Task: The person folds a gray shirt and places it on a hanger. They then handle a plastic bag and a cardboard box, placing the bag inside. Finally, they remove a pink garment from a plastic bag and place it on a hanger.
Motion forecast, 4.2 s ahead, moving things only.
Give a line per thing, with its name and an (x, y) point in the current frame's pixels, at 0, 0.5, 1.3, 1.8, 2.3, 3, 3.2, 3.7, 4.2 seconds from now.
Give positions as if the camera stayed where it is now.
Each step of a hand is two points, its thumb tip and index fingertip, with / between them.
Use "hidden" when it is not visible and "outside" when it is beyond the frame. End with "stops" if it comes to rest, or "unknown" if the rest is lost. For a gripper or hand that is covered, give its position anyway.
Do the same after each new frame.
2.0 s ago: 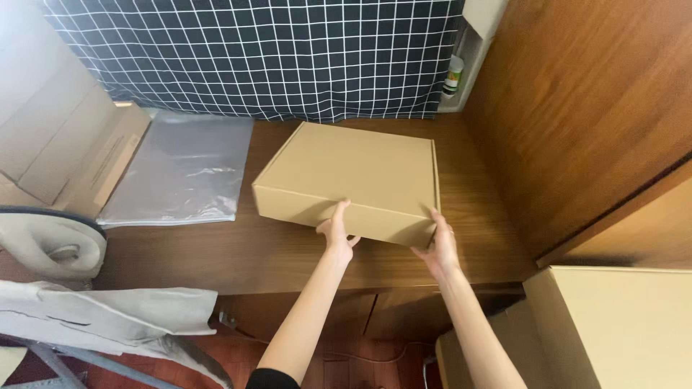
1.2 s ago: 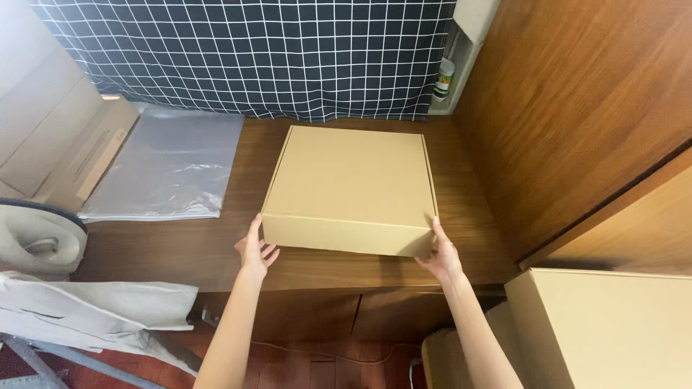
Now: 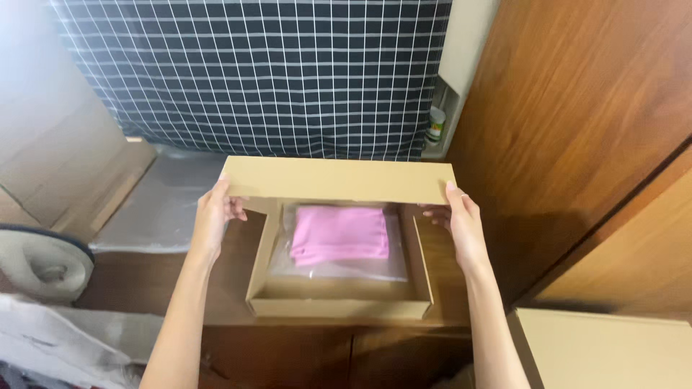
brown cardboard mailer box: (339, 232) (339, 201) (341, 211) stops
clear plastic zip bag: (339, 246) (339, 246) (342, 244) (340, 247) (344, 249) (335, 232) (330, 252) (335, 250) (306, 240)
pink lace-trimmed top: (339, 234) (339, 234) (341, 235) (340, 237) (344, 242) (346, 227) (346, 240) (342, 245) (341, 253)
left hand: (229, 179)/(248, 198) (220, 109)/(251, 120) (296, 269)/(290, 258) (304, 294)/(293, 255) (301, 269)/(297, 264) (283, 205)/(265, 200) (286, 233)/(256, 201) (220, 240)/(238, 222) (322, 239)/(310, 209)
right hand: (452, 183)/(438, 191) (457, 116)/(435, 125) (386, 281)/(399, 267) (390, 282)/(400, 263) (377, 275)/(382, 269) (408, 220)/(403, 214) (393, 238)/(423, 212) (406, 248)/(410, 233) (386, 259)/(383, 242)

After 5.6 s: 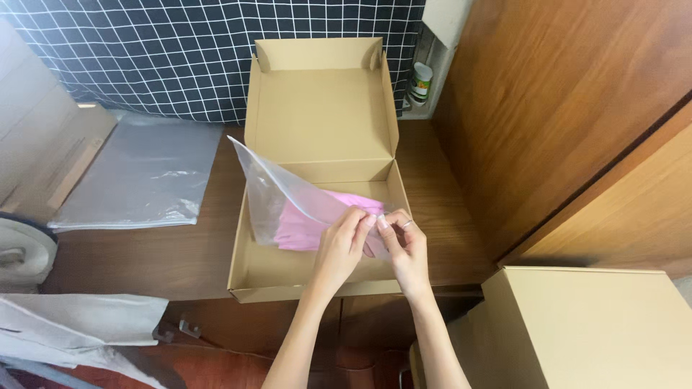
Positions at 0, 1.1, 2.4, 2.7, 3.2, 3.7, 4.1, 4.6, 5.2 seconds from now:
clear plastic zip bag: (303, 207) (323, 219) (339, 227) (335, 228) (332, 227) (326, 233) (337, 225) (334, 226) (343, 221)
pink lace-trimmed top: (322, 220) (329, 219) (336, 221) (336, 220) (330, 221) (322, 227) (331, 221) (332, 216) (343, 216)
left hand: (375, 221)/(374, 225) (268, 207)/(267, 210) (315, 218)/(315, 220) (309, 229)/(311, 228) (307, 221)/(302, 222) (315, 215)/(312, 218) (308, 191)/(310, 193) (315, 234)/(298, 197) (301, 186)/(309, 186)
right hand: (382, 220)/(376, 233) (416, 187)/(409, 193) (419, 194)/(411, 197) (417, 196)/(410, 199) (412, 197)/(423, 181) (343, 233)/(335, 233) (317, 246)/(315, 244) (321, 242)/(324, 221) (322, 235)/(318, 218)

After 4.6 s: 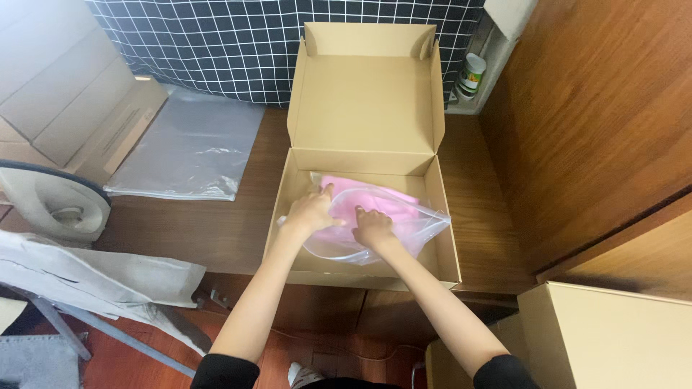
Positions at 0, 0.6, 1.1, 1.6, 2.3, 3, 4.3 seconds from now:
clear plastic zip bag: (368, 220) (377, 216) (364, 225) (392, 212) (349, 202) (330, 189) (320, 214)
pink lace-trimmed top: (365, 210) (377, 211) (367, 212) (346, 203) (450, 177) (531, 190) (351, 228)
left hand: (349, 227)/(334, 188) (338, 176)/(347, 178) (318, 196)/(324, 197) (283, 168)/(272, 177) (239, 143)/(241, 153) (247, 159)/(234, 157) (357, 201)/(349, 193)
right hand: (352, 234)/(357, 213) (354, 228)/(352, 210) (350, 251)/(349, 219) (389, 205)/(385, 195) (495, 180)/(483, 164) (557, 202)/(544, 189) (345, 234)/(367, 199)

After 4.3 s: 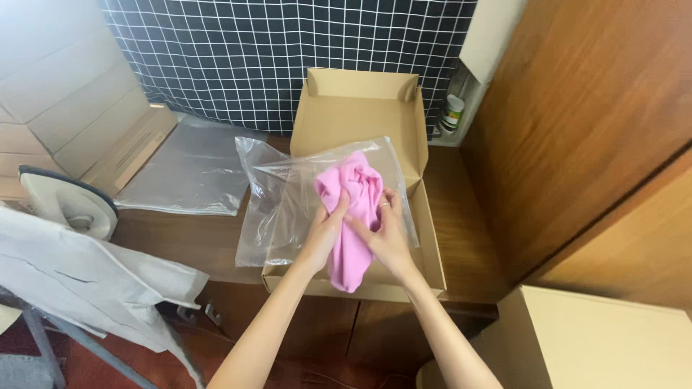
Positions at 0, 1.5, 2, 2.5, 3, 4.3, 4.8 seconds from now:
pink lace-trimmed top: (351, 216) outside outside outside outside outside outside
left hand: (358, 186)/(350, 189) outside outside outside outside outside unknown
right hand: (346, 222)/(364, 196) outside outside outside outside outside outside

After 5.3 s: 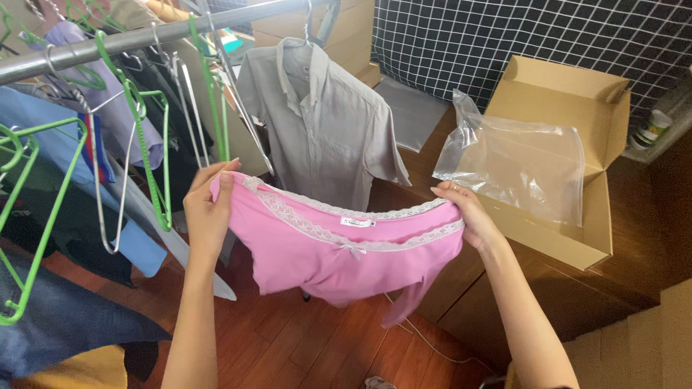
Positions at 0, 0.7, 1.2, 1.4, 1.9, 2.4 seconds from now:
pink lace-trimmed top: (335, 254) (261, 278) (185, 304) (183, 306) (259, 283) (336, 273)
silver wire hanger: (240, 103) (240, 103) (233, 99) (232, 92) (276, 102) (337, 160)
left hand: (228, 173)/(241, 166) (114, 214)/(138, 250) outside/(26, 315) outside/(24, 314) (113, 240)/(133, 234) (252, 225)/(255, 210)
right hand: (435, 194)/(436, 195) (309, 172)/(310, 175) (227, 158)/(230, 155) (235, 147)/(235, 151) (309, 138)/(301, 137) (404, 168)/(396, 171)

